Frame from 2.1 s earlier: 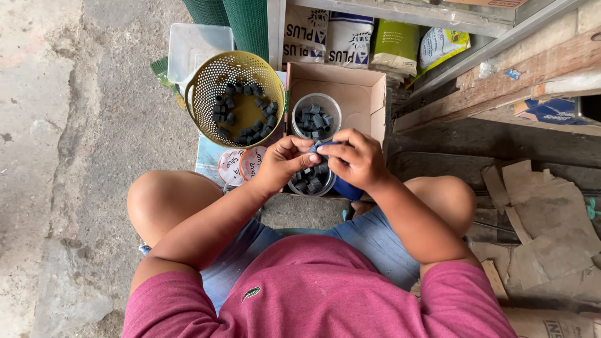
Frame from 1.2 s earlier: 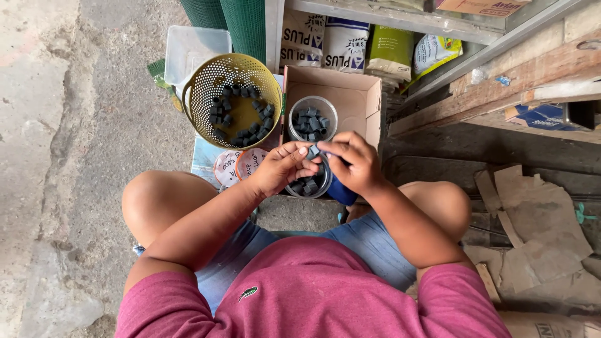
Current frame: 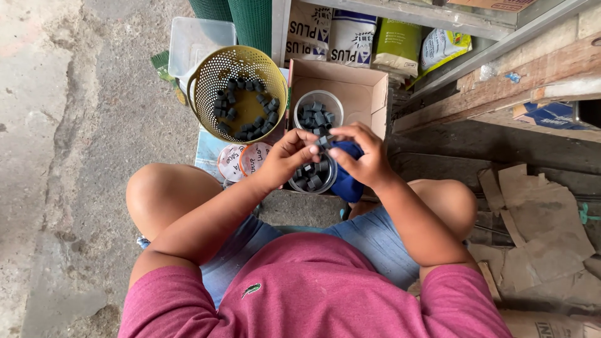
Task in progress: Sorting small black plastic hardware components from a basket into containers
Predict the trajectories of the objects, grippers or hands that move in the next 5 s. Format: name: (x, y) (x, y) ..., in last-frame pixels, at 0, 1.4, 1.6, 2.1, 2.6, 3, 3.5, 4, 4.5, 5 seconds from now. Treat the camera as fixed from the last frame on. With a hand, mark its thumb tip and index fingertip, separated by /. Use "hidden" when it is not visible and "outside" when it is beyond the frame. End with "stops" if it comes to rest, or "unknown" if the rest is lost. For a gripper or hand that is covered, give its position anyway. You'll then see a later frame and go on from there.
blue cloth: (347, 181) (347, 167) (348, 167) (349, 176) (349, 180) (348, 183) (345, 179) (345, 183) (343, 177) (344, 184)
small dark plastic fitting: hidden hidden hidden (310, 121) (313, 132) (316, 136) (318, 136) (313, 134) (317, 133) (314, 138)
left hand: (315, 149)/(317, 137) (269, 100)/(267, 102) (267, 98)/(265, 99) (303, 122)/(307, 120) (308, 134)/(310, 132) (311, 138)/(311, 135) (317, 140)/(314, 124) (312, 138)/(310, 129) (315, 140)/(315, 124) (315, 145)/(313, 130)
right hand: (332, 149)/(331, 132) (342, 122)/(343, 113) (342, 121)/(345, 113) (334, 136)/(336, 132) (333, 144)/(335, 142) (327, 146)/(328, 142) (327, 137)/(331, 134) (325, 140)/(323, 135) (331, 135)/(330, 135) (325, 146)/(332, 146)

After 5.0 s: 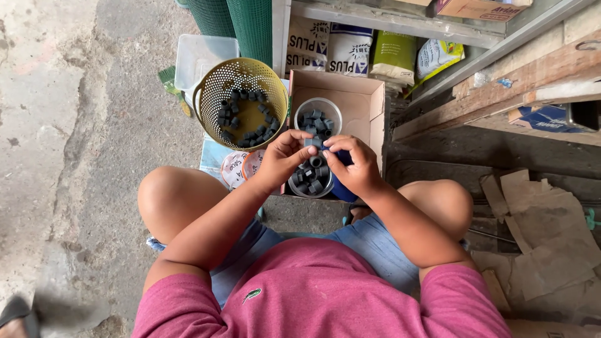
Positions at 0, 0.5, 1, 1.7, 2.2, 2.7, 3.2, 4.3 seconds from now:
small dark plastic fitting: (314, 144) (325, 148) (316, 143) (316, 145) (318, 145) (312, 142) (315, 147) (315, 147)
left hand: (315, 150)/(312, 136) (321, 155)/(324, 150) (316, 150)/(314, 135) (308, 143)/(312, 140) (318, 152)/(316, 139) (313, 151)/(308, 138) stops
right hand: (324, 150)/(331, 150) (330, 144)/(340, 143) (325, 149)/(336, 156) (322, 157)/(330, 165) (333, 146)/(341, 141) (339, 146)/(337, 139) (341, 139)/(335, 133) (331, 140)/(324, 134)

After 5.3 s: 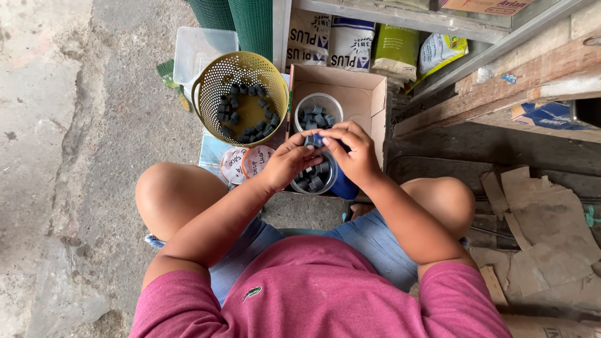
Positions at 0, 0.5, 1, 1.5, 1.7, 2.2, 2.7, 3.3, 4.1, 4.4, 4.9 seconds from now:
left hand: (311, 148)/(320, 130) (319, 150)/(317, 139) (319, 152)/(313, 140) (317, 150)/(311, 140) (318, 154)/(311, 144) (308, 144)/(307, 134) (322, 157)/(317, 142) (305, 138)/(304, 137) (305, 141)/(307, 134) (312, 141)/(307, 140) (306, 141)/(307, 134)
right hand: (327, 136)/(322, 132) (335, 131)/(331, 127) (340, 138)/(336, 132) (343, 140)/(339, 135) (328, 145)/(323, 139) (333, 146)/(330, 141) (332, 146)/(337, 141) (341, 138)/(344, 129) (335, 138)/(329, 136) (324, 147)/(319, 141) (322, 146)/(317, 141)

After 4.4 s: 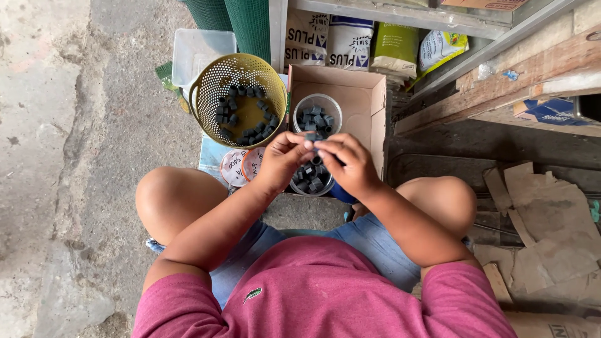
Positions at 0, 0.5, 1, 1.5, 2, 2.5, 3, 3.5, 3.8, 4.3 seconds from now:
blue cloth: (342, 192) (341, 191) (343, 187) (343, 192) (343, 188) (343, 191) (347, 182) (348, 168) (352, 162) (346, 162)
small dark plastic fitting: (314, 142) (313, 140) (312, 144) (311, 143) (314, 149) (312, 143) (311, 143) (302, 122) hidden hidden
left hand: (311, 143)/(306, 142) (305, 143)/(306, 136) (303, 141)/(310, 145) (303, 137)/(308, 146) (308, 141)/(315, 152) (305, 136)/(311, 145) (305, 136)/(316, 146) (306, 128)/(304, 116) (293, 108)/(296, 77) (259, 108)/(265, 105)
right hand: (322, 150)/(317, 144) (321, 149)/(316, 144) (325, 140)/(319, 136) (320, 150)/(314, 147) (327, 151)/(322, 155) (325, 158)/(322, 162) (338, 143)/(331, 144) (348, 127)/(352, 108) (361, 118)/(356, 108) (350, 121)/(345, 106)

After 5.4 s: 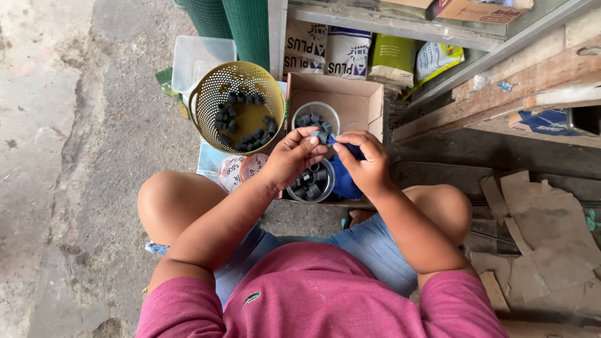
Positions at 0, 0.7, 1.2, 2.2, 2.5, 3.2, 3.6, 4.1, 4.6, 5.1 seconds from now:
blue cloth: (346, 178) (344, 182) (343, 182) (343, 186) (345, 182) (342, 189) (348, 191) (341, 190) (345, 191) (345, 182)
small dark plastic fitting: (321, 138) (321, 144) (322, 148) (319, 147) (323, 149) (316, 146) (327, 157) (315, 147) (320, 158) (308, 140)
left hand: (316, 140)/(318, 131) (318, 148)/(318, 136) (323, 154)/(320, 139) (316, 151)/(314, 140) (320, 158)/(317, 143) (314, 152)/(311, 141) (324, 169)/(330, 158) (317, 151)/(314, 141) (324, 166)/(323, 150) (307, 151)/(303, 131)
right hand: (334, 143)/(337, 137) (334, 139)/(340, 139) (331, 146)/(347, 144) (330, 148)/(330, 142) (332, 147)/(335, 142) (325, 153)/(325, 146) (337, 160)/(332, 151) (324, 155)/(325, 153) (333, 160)/(330, 153) (339, 151)/(337, 137)

